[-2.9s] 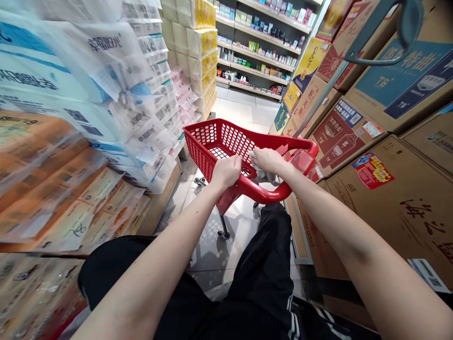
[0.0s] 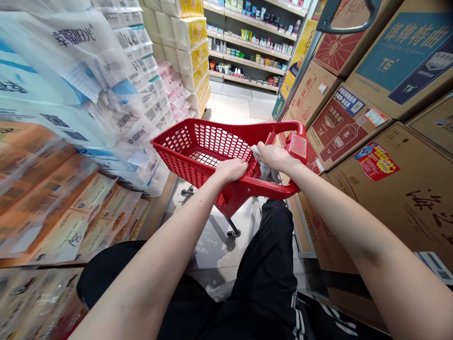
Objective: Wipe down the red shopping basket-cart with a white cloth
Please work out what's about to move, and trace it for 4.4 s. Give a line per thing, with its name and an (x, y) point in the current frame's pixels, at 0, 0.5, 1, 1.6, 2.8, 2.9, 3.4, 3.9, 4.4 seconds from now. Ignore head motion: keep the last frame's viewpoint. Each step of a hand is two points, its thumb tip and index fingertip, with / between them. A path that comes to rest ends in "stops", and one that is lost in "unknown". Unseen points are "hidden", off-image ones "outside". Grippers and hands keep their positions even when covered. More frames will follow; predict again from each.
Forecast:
white cloth: (262, 162) (263, 161) (262, 159) (256, 165) (267, 144) (267, 143) (268, 144) (264, 145) (257, 156)
right hand: (258, 156)/(260, 153) (257, 154)/(259, 151) (258, 151)/(260, 149) (254, 162)/(257, 159) (268, 143)/(267, 139) (269, 142)/(267, 134) (269, 146)/(266, 143) (268, 152)/(263, 147) (264, 161)/(259, 160)

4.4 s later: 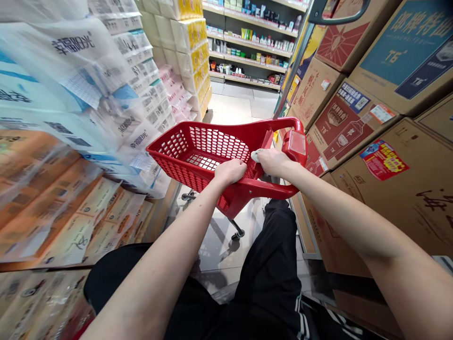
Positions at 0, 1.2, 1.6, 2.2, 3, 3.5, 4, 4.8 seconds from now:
red plastic shopping cart: (224, 159) (220, 157) (219, 157) (218, 157) (218, 157) (220, 157) (219, 157) (207, 162)
white cloth: (256, 158) (249, 171) (252, 173) (258, 179) (255, 184) (265, 178) (274, 171) (273, 158)
left hand: (245, 165)/(245, 171) (231, 159)/(230, 166) (231, 161)/(230, 165) (231, 164)/(231, 167) (231, 163)/(230, 166) (233, 163)/(233, 166) (233, 162)/(232, 165) (237, 160)/(235, 169)
right hand: (264, 162)/(259, 162) (253, 174)/(261, 175) (255, 176)/(266, 176) (252, 184)/(263, 184) (251, 189)/(263, 187) (264, 181)/(268, 181) (274, 173)/(270, 168) (272, 162)/(270, 156)

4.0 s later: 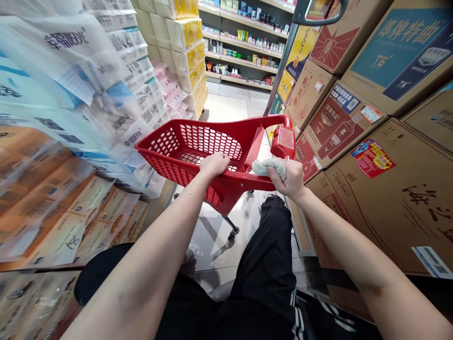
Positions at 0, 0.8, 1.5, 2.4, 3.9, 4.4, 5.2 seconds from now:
red plastic shopping cart: (215, 155) (203, 160) (206, 159) (203, 160) (204, 164) stops
white cloth: (268, 167) (267, 156) (271, 150) (265, 159) (268, 152) (261, 153) (259, 158)
left hand: (228, 160)/(228, 164) (232, 158)/(231, 167) (235, 159)/(234, 167) (232, 158)/(232, 167) (239, 162)/(236, 172) (231, 166)/(228, 177) (225, 163)/(221, 171)
right hand: (268, 169)/(264, 165) (267, 159)/(265, 153) (272, 148)/(278, 149) (263, 172)/(253, 162) (261, 158)/(265, 155) (261, 153)/(264, 155) (258, 157)/(263, 159)

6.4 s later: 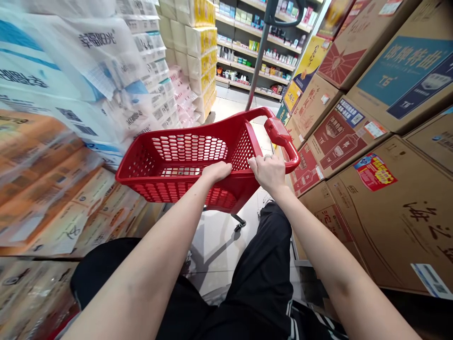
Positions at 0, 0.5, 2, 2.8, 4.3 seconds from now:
white cloth: (253, 162) (254, 162) (242, 168) (249, 161) (244, 168)
left hand: (230, 165)/(227, 172) (229, 165)/(226, 171) (211, 168)/(206, 175) (214, 169)/(210, 176) unknown
right hand: (251, 160)/(259, 163) (253, 161)/(258, 164) (247, 168)/(244, 163) (229, 172)/(229, 170) (248, 170)/(246, 160)

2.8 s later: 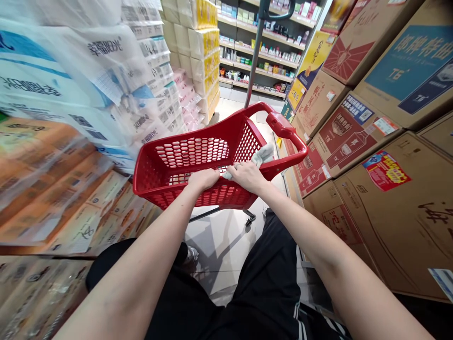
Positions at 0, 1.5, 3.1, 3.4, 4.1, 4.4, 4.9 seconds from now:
white cloth: (253, 161) (249, 168) (253, 165) (251, 164) (243, 168) stops
right hand: (234, 173)/(234, 171) (253, 170)/(251, 160) (251, 160)/(260, 164) (247, 158)/(259, 164) (242, 162)/(253, 169) (236, 165)/(252, 170) (238, 165)/(251, 168)

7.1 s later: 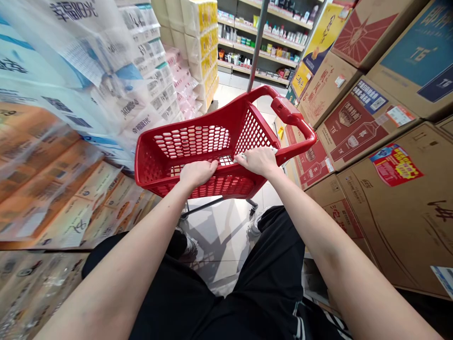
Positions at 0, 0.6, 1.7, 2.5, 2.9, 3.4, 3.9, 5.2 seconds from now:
white cloth: (239, 159) (238, 159) (233, 161) (225, 163) (226, 163) (227, 164) (225, 168) (226, 169)
right hand: (237, 156)/(248, 160) (235, 156)/(248, 161) (231, 158)/(240, 164) (228, 159)/(235, 164) (225, 166)/(232, 163) (233, 165)/(232, 163) (226, 173)/(233, 165) (229, 170)/(235, 164)

